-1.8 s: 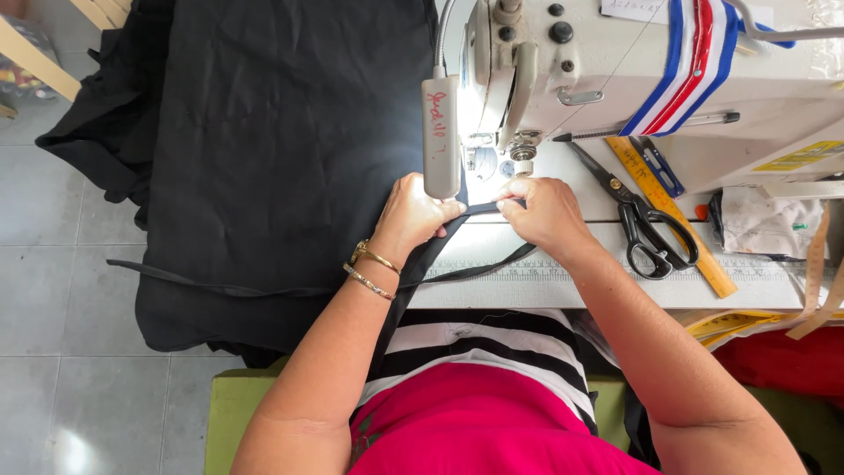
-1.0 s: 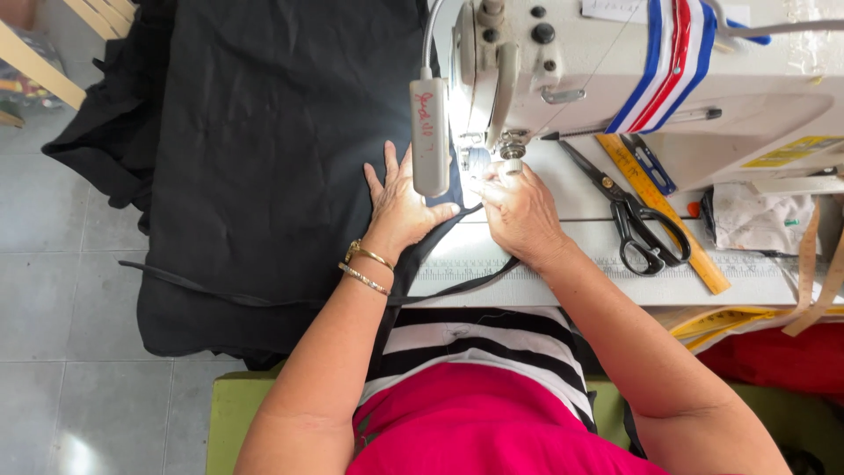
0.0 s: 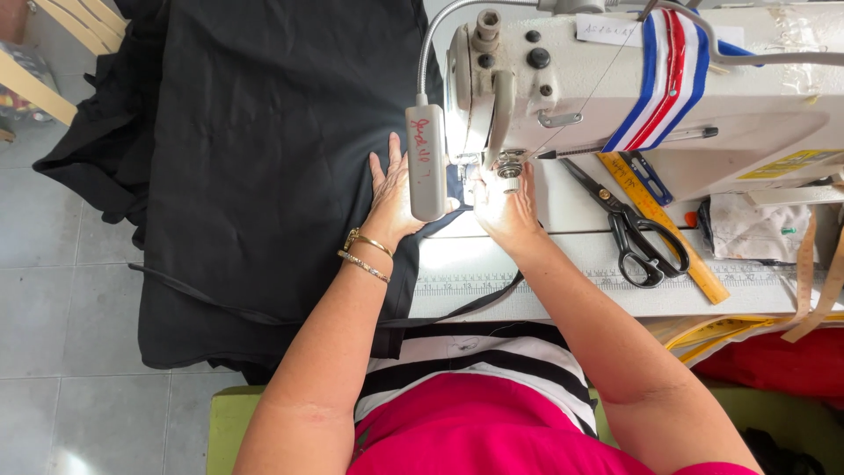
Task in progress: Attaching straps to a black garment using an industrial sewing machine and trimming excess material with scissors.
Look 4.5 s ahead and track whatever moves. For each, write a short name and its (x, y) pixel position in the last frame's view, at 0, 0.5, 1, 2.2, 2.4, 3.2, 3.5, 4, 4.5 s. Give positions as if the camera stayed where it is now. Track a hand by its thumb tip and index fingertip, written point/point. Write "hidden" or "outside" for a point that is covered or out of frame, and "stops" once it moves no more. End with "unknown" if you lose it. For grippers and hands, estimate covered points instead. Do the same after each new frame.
thin black fabric strap: (442, 317) (434, 314) (437, 306) stops
left hand: (453, 211)/(446, 158) (455, 204)/(436, 140) (456, 193)/(433, 135) (448, 187)/(436, 130) (449, 188)/(436, 130) (448, 179)/(420, 106) (445, 176)/(422, 102) (448, 177)/(421, 102) (448, 177)/(425, 108)
right hand: (480, 188)/(480, 174) (485, 180)/(483, 180) (484, 204)/(477, 200) (526, 197)/(508, 191) (577, 201)/(550, 193) (793, 221)/(804, 197) (783, 223)/(794, 194) (789, 227)/(786, 199) (763, 257)/(750, 214)

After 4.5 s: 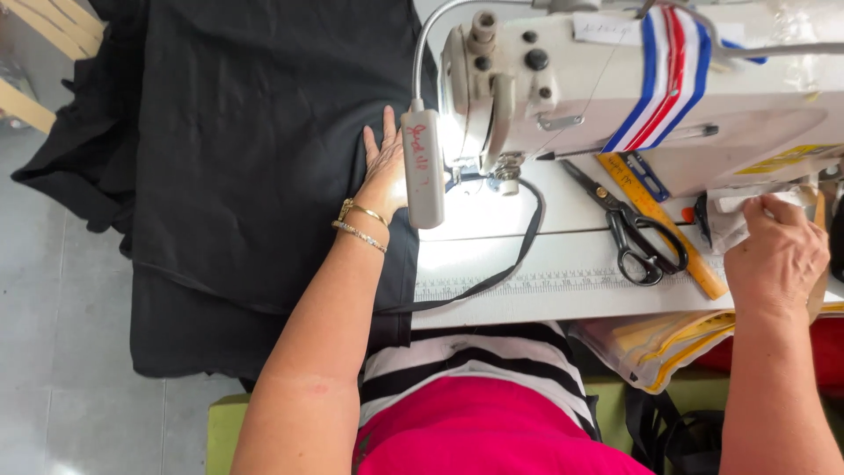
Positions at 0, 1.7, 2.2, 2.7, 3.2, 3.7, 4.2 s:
black garment: (277, 182) (276, 176) (281, 179) (274, 204) (278, 217) stops
thin black fabric strap: (435, 303) (435, 303) (443, 307) (455, 342) (452, 329) (400, 318) (393, 313)
large black-handled scissors: (620, 212) (620, 212) (620, 212) (620, 212) (617, 218) (638, 250) (492, 324)
left hand: (445, 177)/(419, 107) (439, 155)/(425, 107) (448, 169)/(441, 133) (421, 242)/(419, 236) (465, 269)/(463, 263) (403, 244)/(406, 239) (398, 235)/(402, 228)

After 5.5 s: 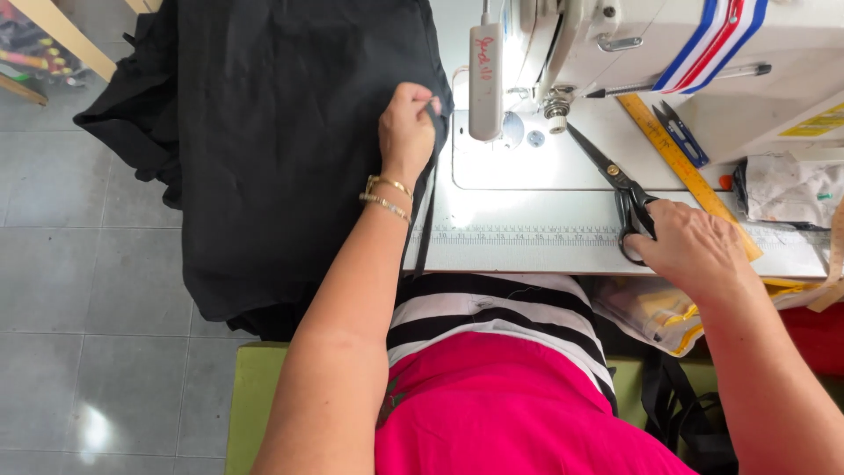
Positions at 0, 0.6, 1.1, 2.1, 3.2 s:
black garment: (306, 148) (311, 144) (302, 153) hidden (215, 165)
thin black fabric strap: (425, 237) (449, 207) hidden hidden hidden
left hand: (415, 115)/(428, 101) (376, 209)/(376, 163) (333, 94)/(277, 78) unknown
right hand: (631, 241)/(663, 234) (429, 261)/(420, 227) (437, 228)/(413, 186) (363, 312)/(361, 269) (406, 166)/(393, 127)

